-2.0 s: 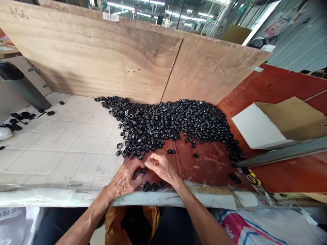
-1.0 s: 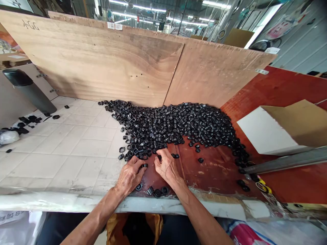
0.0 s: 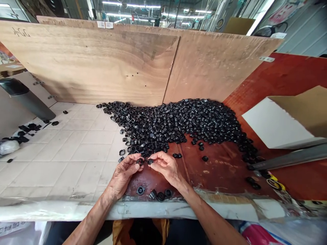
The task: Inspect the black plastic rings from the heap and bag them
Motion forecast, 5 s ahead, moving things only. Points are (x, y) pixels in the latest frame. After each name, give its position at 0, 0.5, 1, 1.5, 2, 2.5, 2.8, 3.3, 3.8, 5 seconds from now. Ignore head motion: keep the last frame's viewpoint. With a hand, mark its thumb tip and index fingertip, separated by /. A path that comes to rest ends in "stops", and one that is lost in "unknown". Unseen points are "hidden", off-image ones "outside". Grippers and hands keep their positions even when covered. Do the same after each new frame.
black plastic ring: (140, 161) (143, 164) (144, 164) (145, 166) (144, 165) (142, 165) (144, 165) (158, 187) stops
left hand: (140, 164)/(140, 156) (141, 167)/(139, 163) (146, 170)/(145, 162) (144, 169)/(146, 164) (145, 169)/(145, 165) (143, 169)/(144, 164) (144, 169)/(145, 165) (146, 169)/(147, 165) (146, 165)/(148, 167) (145, 165)/(148, 161)
right hand: (151, 165)/(152, 160) (148, 171)/(148, 167) (148, 167)/(147, 163) (149, 168)/(146, 165) (149, 166)/(146, 167) (147, 169)/(150, 173) (148, 168)/(147, 168) (156, 158)/(154, 155) (155, 161)/(151, 160) (151, 163)/(148, 160)

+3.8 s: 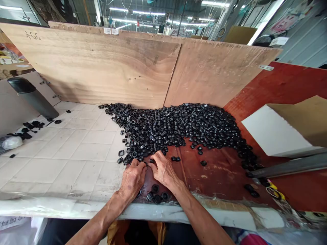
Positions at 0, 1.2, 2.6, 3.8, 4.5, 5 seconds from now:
black plastic ring: (144, 165) (144, 163) (144, 167) (148, 181) stops
left hand: (144, 167)/(146, 169) (143, 167)/(146, 163) (144, 170)/(148, 166) (144, 168)/(149, 161) (147, 168)/(147, 162) (147, 168)/(150, 163)
right hand: (153, 163)/(150, 162) (149, 165)/(147, 162) (149, 169)/(149, 170) (154, 165)/(152, 164) (151, 167)/(149, 164) (151, 165)/(150, 159)

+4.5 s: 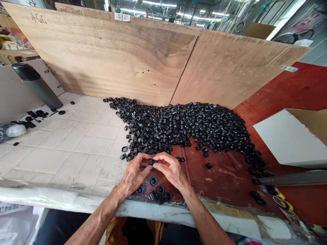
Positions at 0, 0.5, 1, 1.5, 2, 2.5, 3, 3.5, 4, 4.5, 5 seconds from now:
black plastic ring: (151, 162) (152, 162) (153, 165) (152, 162) (151, 162) (150, 163) (150, 162) (154, 189) stops
black plastic ring: hidden hidden hidden hidden hidden hidden hidden hidden (144, 158) (151, 166) (148, 163)
left hand: (150, 166)/(151, 160) (151, 166)/(154, 161) (152, 168)/(155, 164) (150, 165)/(152, 161) (151, 166)/(153, 162) (151, 165)/(153, 162) (152, 164)/(153, 162) (143, 160)/(137, 167) (143, 163)/(142, 155) (150, 168)/(153, 164) (148, 165)/(150, 162)
right hand: (155, 165)/(154, 162) (155, 163)/(154, 157) (156, 160)/(157, 171) (155, 163)/(156, 167) (155, 163)/(154, 165) (155, 165)/(153, 164) (154, 164)/(153, 163) (165, 156)/(165, 151) (159, 162)/(160, 162) (159, 165)/(160, 163) (157, 164)/(156, 160)

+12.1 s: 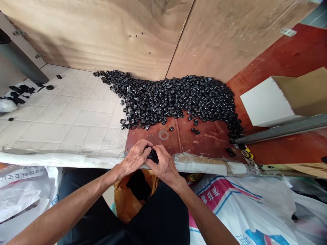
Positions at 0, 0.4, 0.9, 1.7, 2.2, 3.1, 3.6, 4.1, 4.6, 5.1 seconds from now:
handful of black plastic rings: (152, 155) (139, 184) hidden hidden hidden hidden hidden hidden hidden hidden
black plastic ring: hidden hidden (148, 128) (153, 127) (153, 127) (152, 129) (152, 133) (159, 150) stops
left hand: (150, 148)/(154, 148) (144, 154)/(144, 159) (146, 131)/(150, 126) (152, 131)/(150, 127) (152, 132)/(151, 129) (153, 132)/(152, 130) (152, 137)/(153, 136) (148, 129)/(150, 131) (146, 134)/(150, 128) (144, 134)/(147, 129)
right hand: (146, 158)/(148, 148) (147, 169)/(147, 166) (160, 133)/(157, 129) (155, 131)/(152, 128) (154, 130)/(152, 128) (154, 130)/(154, 133) (152, 136)/(153, 136) (163, 125)/(161, 122) (156, 128)/(154, 125) (154, 131)/(154, 128)

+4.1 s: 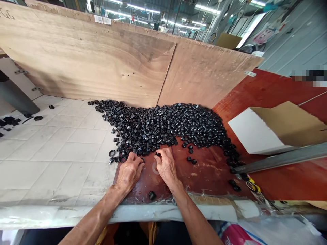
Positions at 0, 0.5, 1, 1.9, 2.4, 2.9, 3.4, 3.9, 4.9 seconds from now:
black plastic ring: (142, 161) (139, 166) (137, 165) (134, 164) (52, 140) stops
left hand: (142, 162)/(143, 164) (139, 169)/(143, 162) (137, 169)/(140, 162) (135, 167)/(139, 160) (137, 165)/(143, 156) (138, 163)/(138, 156) (141, 164)/(141, 159) stops
right hand: (158, 156)/(155, 152) (149, 163)/(147, 159) (147, 166)/(147, 162) (162, 148)/(162, 148) (148, 155)/(145, 155) (145, 158)/(145, 153) (141, 161)/(141, 159) (143, 160)/(141, 161) (143, 159)/(146, 166)

